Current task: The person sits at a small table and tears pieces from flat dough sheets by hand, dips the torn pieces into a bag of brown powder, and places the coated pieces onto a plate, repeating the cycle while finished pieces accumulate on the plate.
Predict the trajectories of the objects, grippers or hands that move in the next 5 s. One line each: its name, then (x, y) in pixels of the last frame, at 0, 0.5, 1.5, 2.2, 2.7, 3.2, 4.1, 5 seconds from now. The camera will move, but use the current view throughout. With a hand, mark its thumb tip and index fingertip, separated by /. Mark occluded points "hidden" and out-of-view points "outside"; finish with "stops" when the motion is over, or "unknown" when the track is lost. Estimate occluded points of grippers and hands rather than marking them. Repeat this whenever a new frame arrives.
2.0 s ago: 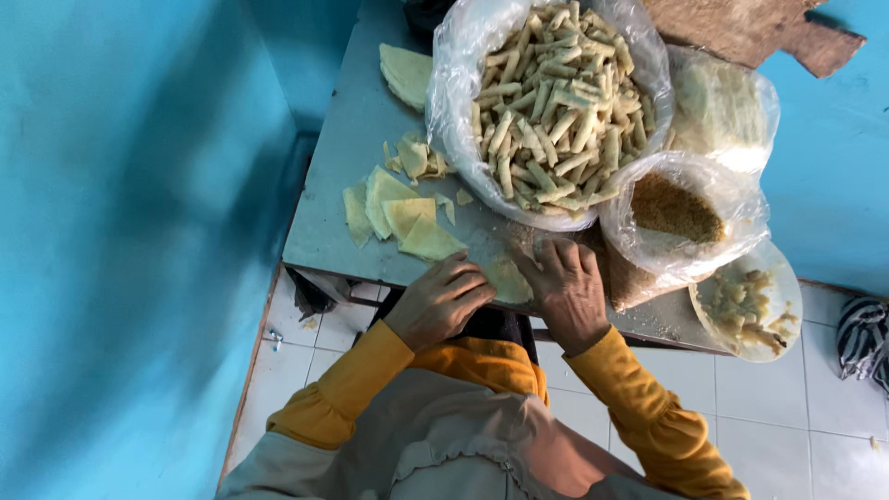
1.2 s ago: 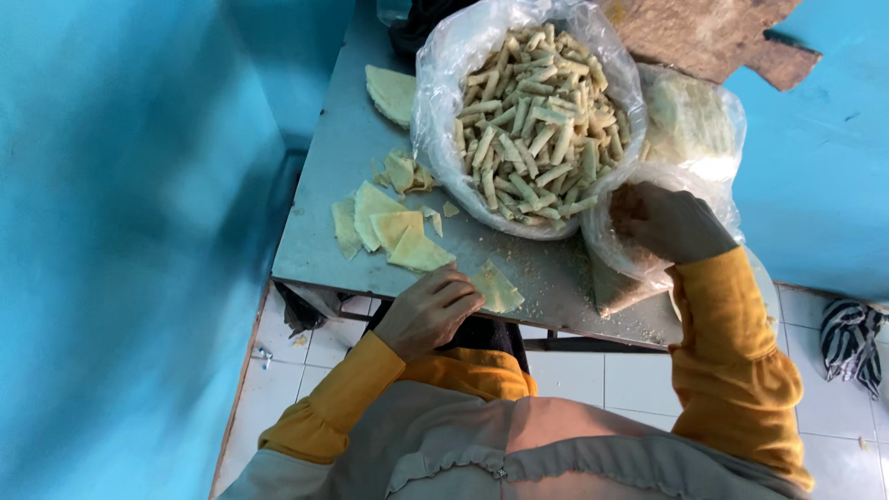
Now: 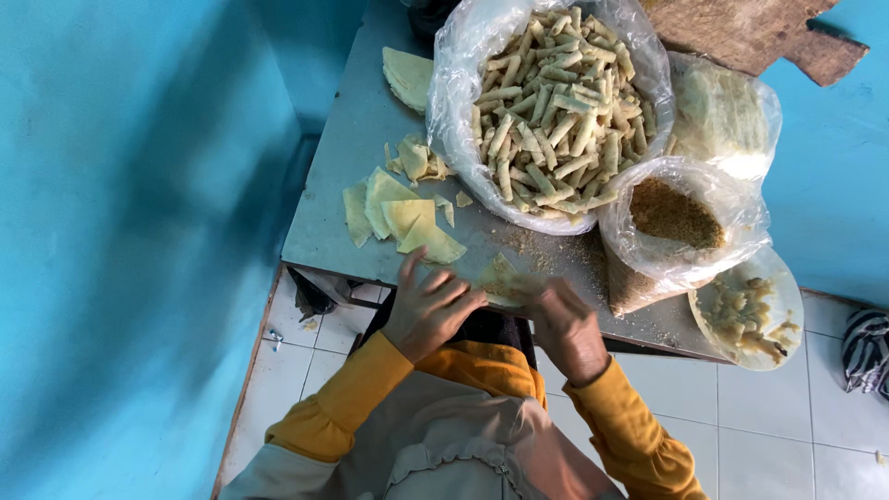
left hand: (483, 302)/(480, 298) (483, 313)/(487, 297) (481, 302)/(482, 296) (486, 310)/(485, 293) (484, 291)/(487, 285) (483, 286)/(487, 276) (489, 293)/(493, 266) (435, 235)/(430, 214)
right hand: (531, 294)/(519, 283) (534, 298)/(533, 281) (518, 307)/(528, 268) (518, 300)/(525, 272) (502, 287)/(505, 250) (509, 285)/(509, 257) (522, 282)/(520, 255) (523, 239)/(512, 205)

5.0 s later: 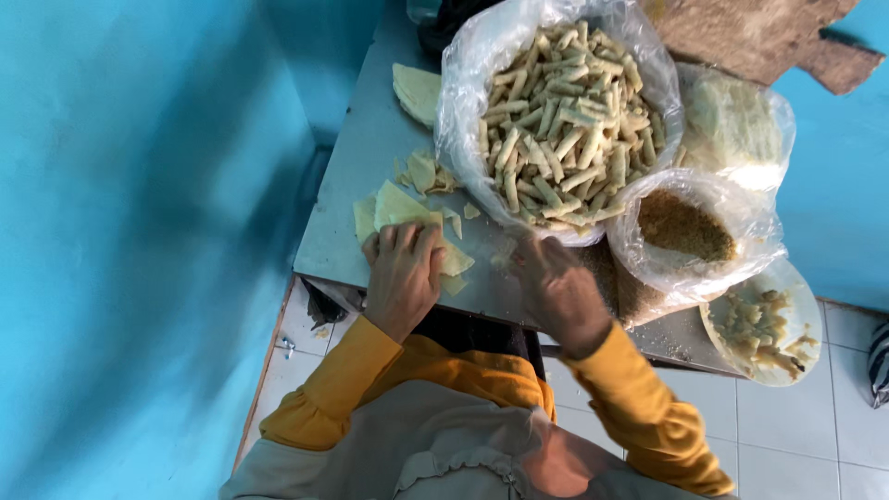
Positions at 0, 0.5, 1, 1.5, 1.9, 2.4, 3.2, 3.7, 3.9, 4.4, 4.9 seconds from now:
triangular dough wrapper: (453, 258) (430, 248) (501, 288) (515, 324) (520, 324) (517, 302) (558, 300) (509, 283) (507, 298) stops
triangular dough wrapper: hidden hidden hidden hidden hidden hidden (442, 266) (416, 237) stops
left hand: (441, 251)/(436, 231) (413, 251)/(424, 225) (501, 310)/(493, 265) (509, 297)/(513, 288) (517, 307)/(507, 282) (488, 308)/(483, 294) (421, 249)/(432, 240) (489, 313)/(494, 287) (496, 337)/(496, 310) (497, 332)/(505, 300) (502, 338)/(506, 310)
right hand: (526, 255)/(514, 223) (452, 261)/(451, 241) (522, 289)/(524, 255) (540, 319)/(535, 286) (536, 319)/(539, 284) (545, 309)/(555, 278) (588, 298)/(588, 275) (534, 318)/(518, 299) (597, 334)/(586, 317) (748, 401)/(754, 369) (741, 376)/(743, 360)

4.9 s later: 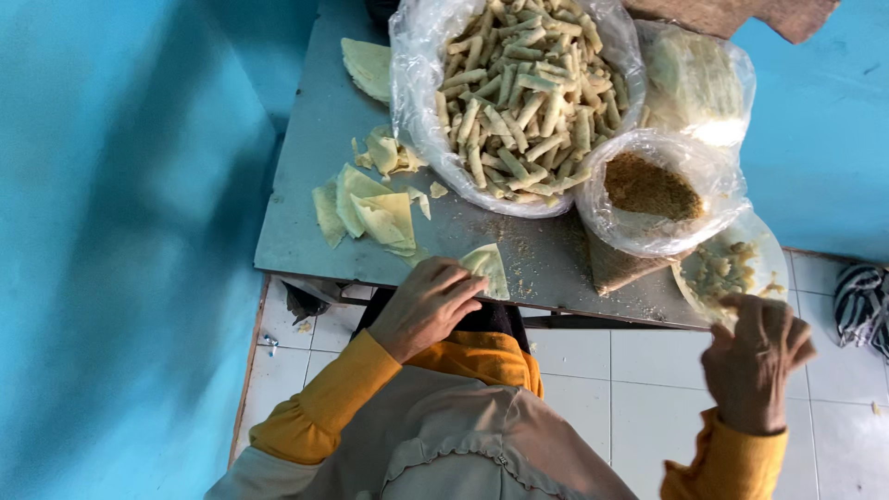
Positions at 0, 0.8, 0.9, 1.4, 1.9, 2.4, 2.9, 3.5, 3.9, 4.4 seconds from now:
left hand: (481, 311)/(484, 282) (467, 285)/(463, 272) (456, 270)/(447, 260) (476, 244)/(476, 236) (471, 276)/(469, 267) (461, 279)/(456, 264) (444, 278)/(444, 263) (447, 278)/(446, 265) (454, 285)/(456, 271) (456, 292)/(463, 279)
right hand: (716, 326)/(717, 310) (523, 268)/(502, 245) (501, 284)/(487, 273) (519, 278)/(513, 259) (633, 209)/(633, 197) (622, 186)/(626, 165) (639, 169)/(656, 145) (500, 287)/(488, 271) (514, 275)/(513, 254) (499, 279)/(493, 250)

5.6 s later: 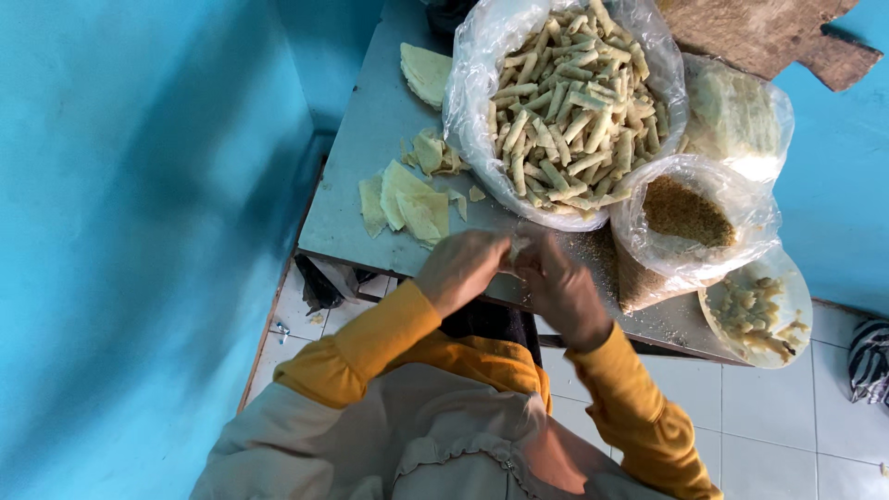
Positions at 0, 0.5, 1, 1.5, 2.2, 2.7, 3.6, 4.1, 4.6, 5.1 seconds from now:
triangular dough wrapper: (424, 215) (424, 215) (424, 215) (426, 211) (442, 203) (480, 245) (556, 244) (510, 280) stops
triangular dough wrapper: hidden hidden hidden hidden hidden hidden (433, 201) (405, 188) stops
left hand: (499, 262)/(500, 251) (492, 268)/(496, 262) (510, 281)/(500, 241) (387, 196)/(394, 171) (396, 218)/(406, 194) (464, 238)/(467, 237) (435, 218)/(429, 203) (501, 297)/(500, 279) stops
right hand: (521, 257)/(518, 230) (525, 264)/(523, 234) (527, 284)/(527, 239) (567, 197)/(552, 180) (459, 191)/(452, 160) (497, 232)/(512, 185) (586, 255)/(596, 237) (710, 310)/(753, 293) (737, 361)/(758, 328) (735, 356)/(745, 328)

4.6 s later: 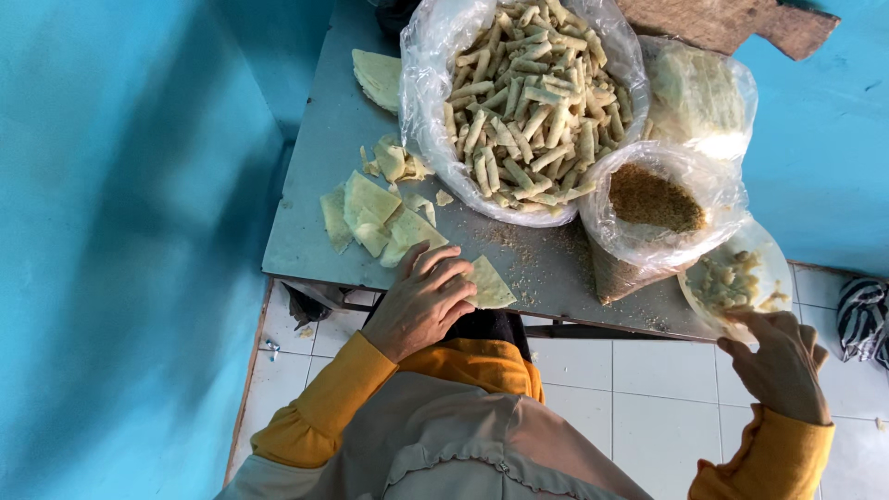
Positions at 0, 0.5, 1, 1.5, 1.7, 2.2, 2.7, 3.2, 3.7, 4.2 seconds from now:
left hand: (471, 310)/(468, 294) (468, 307)/(465, 289) (458, 306)/(455, 283) (454, 307)/(452, 287) (449, 306)/(449, 285) (450, 309)/(448, 289) stops
right hand: (716, 345)/(733, 311) (713, 341)/(720, 312) (714, 341)/(726, 316) (548, 292)/(523, 276) (498, 301)/(471, 260) (495, 294)/(464, 267) (495, 298)/(471, 251) (639, 240)/(602, 224) (608, 204)/(619, 178) (603, 204)/(624, 190)

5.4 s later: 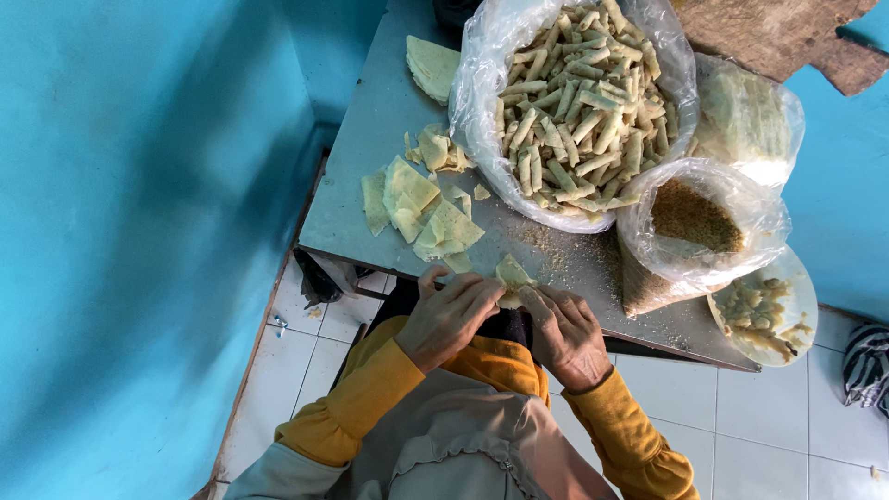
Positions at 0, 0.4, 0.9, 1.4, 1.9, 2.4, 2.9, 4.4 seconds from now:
triangular dough wrapper: (449, 231) (449, 231) (449, 231) (449, 231) (449, 231) (449, 231) (457, 226) (486, 234)
left hand: (496, 308)/(499, 290) (494, 301)/(499, 294) (498, 297)/(502, 284) (500, 273)/(499, 265) (488, 283)/(498, 268) (502, 300)/(505, 266) (457, 244)/(444, 217) (476, 250)/(480, 224)
right hand: (534, 311)/(531, 291) (522, 312)/(523, 283) (523, 294)/(523, 258) (526, 278)/(524, 241) (534, 280)/(534, 241) (525, 296)/(523, 257) (527, 242)/(512, 216) (496, 256)/(541, 209)

